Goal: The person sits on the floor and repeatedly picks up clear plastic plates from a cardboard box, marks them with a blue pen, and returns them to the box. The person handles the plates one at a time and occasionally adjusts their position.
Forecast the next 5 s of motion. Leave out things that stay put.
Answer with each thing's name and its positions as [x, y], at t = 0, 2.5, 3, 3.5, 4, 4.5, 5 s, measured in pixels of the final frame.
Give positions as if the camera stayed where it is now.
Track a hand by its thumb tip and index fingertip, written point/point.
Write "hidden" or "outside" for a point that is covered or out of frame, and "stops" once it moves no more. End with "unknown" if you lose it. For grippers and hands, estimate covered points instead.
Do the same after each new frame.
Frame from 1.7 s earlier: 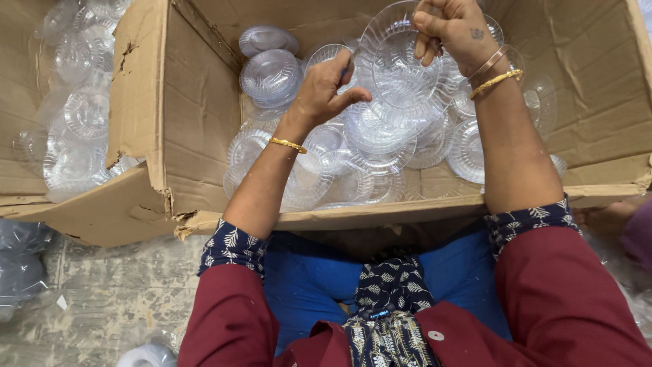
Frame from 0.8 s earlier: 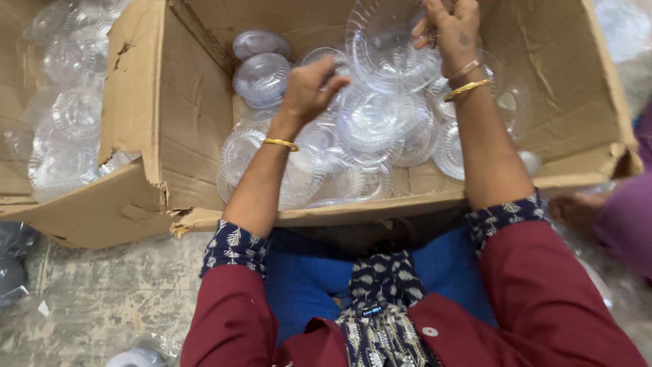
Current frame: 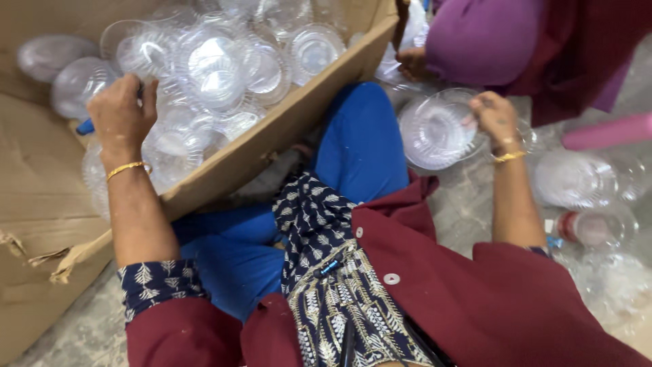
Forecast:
blue pen-like cutter: [87, 126] hidden [251, 236] [285, 234] [238, 304] [207, 299] [184, 310]
clear plastic plate: [450, 124] [438, 130] stops
right hand: [473, 99]/[470, 101] [359, 136]/[366, 106] [342, 204]/[321, 188] [362, 128]/[366, 100] [336, 240]/[317, 214] [362, 157]/[355, 132] [439, 81]/[439, 74]

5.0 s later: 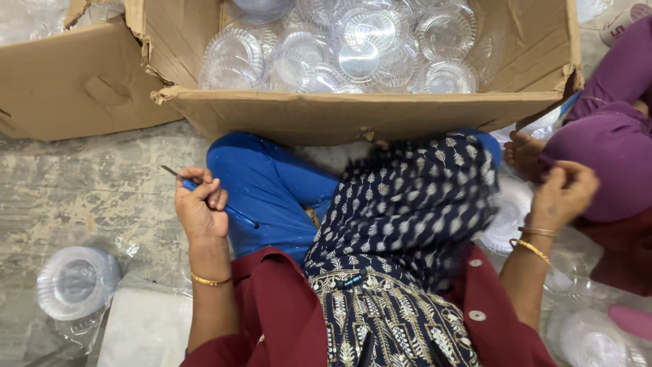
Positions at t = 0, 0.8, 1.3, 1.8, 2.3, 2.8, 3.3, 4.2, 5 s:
blue pen-like cutter: [209, 197] [178, 87] outside [213, 19] [183, 19] [176, 19] outside outside [255, 9]
clear plastic plate: hidden hidden hidden hidden hidden hidden [361, 28] outside [340, 13]
left hand: [217, 184]/[195, 173] [213, 77]/[181, 64] outside [258, 37]/[261, 39] [235, 31]/[241, 29] [229, 28]/[232, 26] [239, 5]/[242, 1] [318, 7]/outside [296, 10]/[290, 0]
right hand: [551, 171]/[557, 165] [330, 223]/[315, 201] outside [349, 9]/[350, 5] [341, 11]/[343, 7] [337, 11]/[341, 3] [333, 8]/[339, 0] outside outside

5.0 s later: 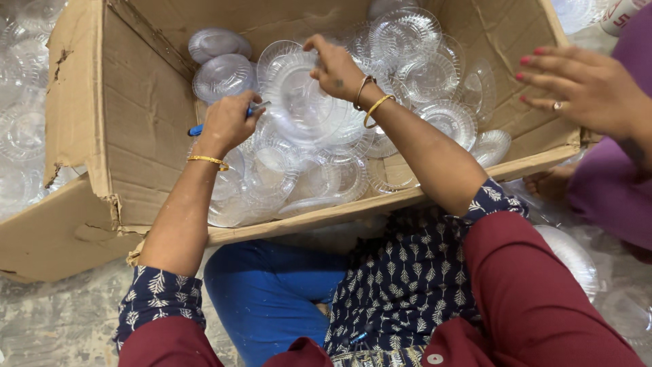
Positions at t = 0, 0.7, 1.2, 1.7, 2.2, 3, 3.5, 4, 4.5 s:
clear plastic plate: [309, 97] [324, 99] [321, 97] [318, 94] [316, 82] [305, 73] [304, 71] stops
left hand: [263, 109]/[256, 100] [265, 111]/[258, 102] [266, 112]/[259, 104] [266, 112]/[259, 104] [263, 111]/[256, 103] [262, 111]/[255, 103] [261, 110]/[254, 102] [258, 103]/[250, 86] [259, 105]/[253, 91]
right hand: [312, 72]/[306, 49] [337, 76]/[329, 59] [341, 79]/[324, 50] [336, 76]/[326, 57] [318, 46]/[325, 39] [312, 39]/[320, 35] stops

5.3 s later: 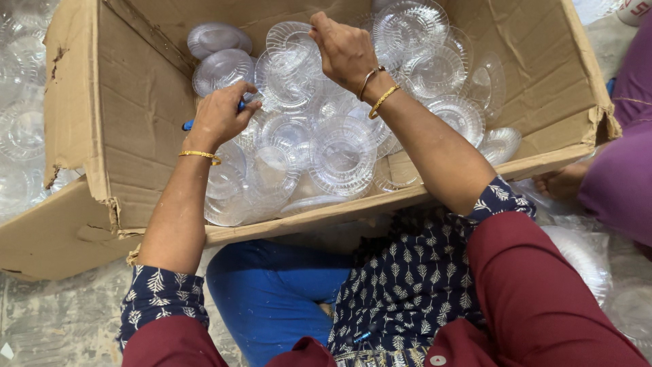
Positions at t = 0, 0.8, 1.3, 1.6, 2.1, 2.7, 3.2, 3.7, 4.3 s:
blue pen-like cutter: [216, 114] [214, 111] [210, 105] [209, 105] [208, 102] [217, 64] [233, 71] [247, 89] [249, 97]
left hand: [260, 104]/[253, 90] [258, 98]/[250, 85] [256, 92]/[247, 78] [255, 92]/[247, 78] [255, 86]/[243, 74] [210, 57]/[223, 61] [231, 66]/[231, 70] [287, 124]/[250, 89] [280, 107]/[250, 99]

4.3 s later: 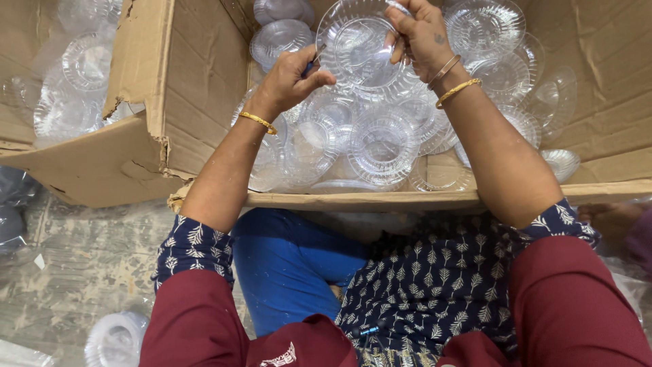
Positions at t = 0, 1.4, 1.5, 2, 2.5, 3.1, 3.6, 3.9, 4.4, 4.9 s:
blue pen-like cutter: [310, 65] [316, 53] [316, 53] [327, 53] [304, 46] [282, 26] [294, 46] [298, 51] [304, 56] [303, 46]
clear plastic plate: [365, 45] [359, 30] [359, 30] [361, 26] [348, 15] [342, 30] [358, 48] [361, 50] [365, 53] [363, 44]
left hand: [338, 82]/[310, 68] [353, 80]/[315, 61] [351, 77]/[315, 61] [344, 61]/[323, 65] [345, 61]/[306, 52] [299, 26]/[301, 29] [329, 65]/[306, 40] [335, 93]/[305, 45] [336, 99]/[305, 59] [339, 87]/[302, 52]
right hand: [392, 9]/[387, 10] [403, 1]/[400, 5] [404, 3]/[401, 6] [406, 5]/[404, 11] [383, 11]/[396, 7] [371, 14]/[376, 13] [397, 13]/[383, 18] unknown

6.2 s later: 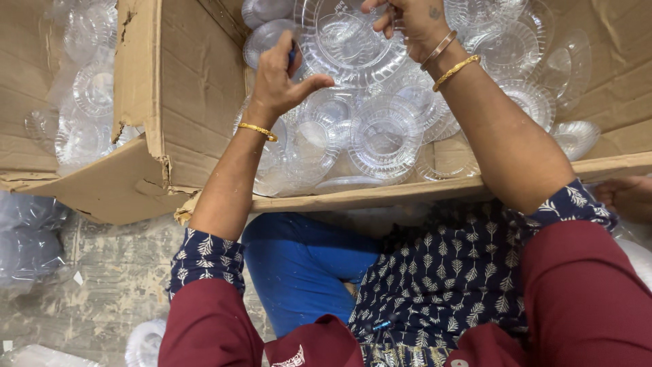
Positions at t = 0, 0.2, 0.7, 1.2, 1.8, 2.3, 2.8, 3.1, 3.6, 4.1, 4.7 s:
blue pen-like cutter: [292, 55] [291, 60] [292, 57] [294, 54] [314, 49] [299, 46] [296, 47] [310, 44] [281, 39] [277, 42] [296, 54]
clear plastic plate: [352, 33] [349, 34] [347, 20] [346, 26] [354, 10] [348, 8] [343, 10] [339, 2] [333, 5] [336, 7] [341, 12]
left hand: [334, 84]/[293, 55] [329, 78]/[297, 59] [320, 59]/[297, 60] [328, 66]/[298, 57] [351, 65]/[315, 54] [324, 45]/[302, 49] [327, 52]/[298, 52] [325, 46]/[316, 51] [303, 29]/[296, 34] [310, 41]/[287, 40] [326, 59]/[301, 55]
right hand: outside outside outside outside outside outside outside outside [350, 19]/outside outside outside

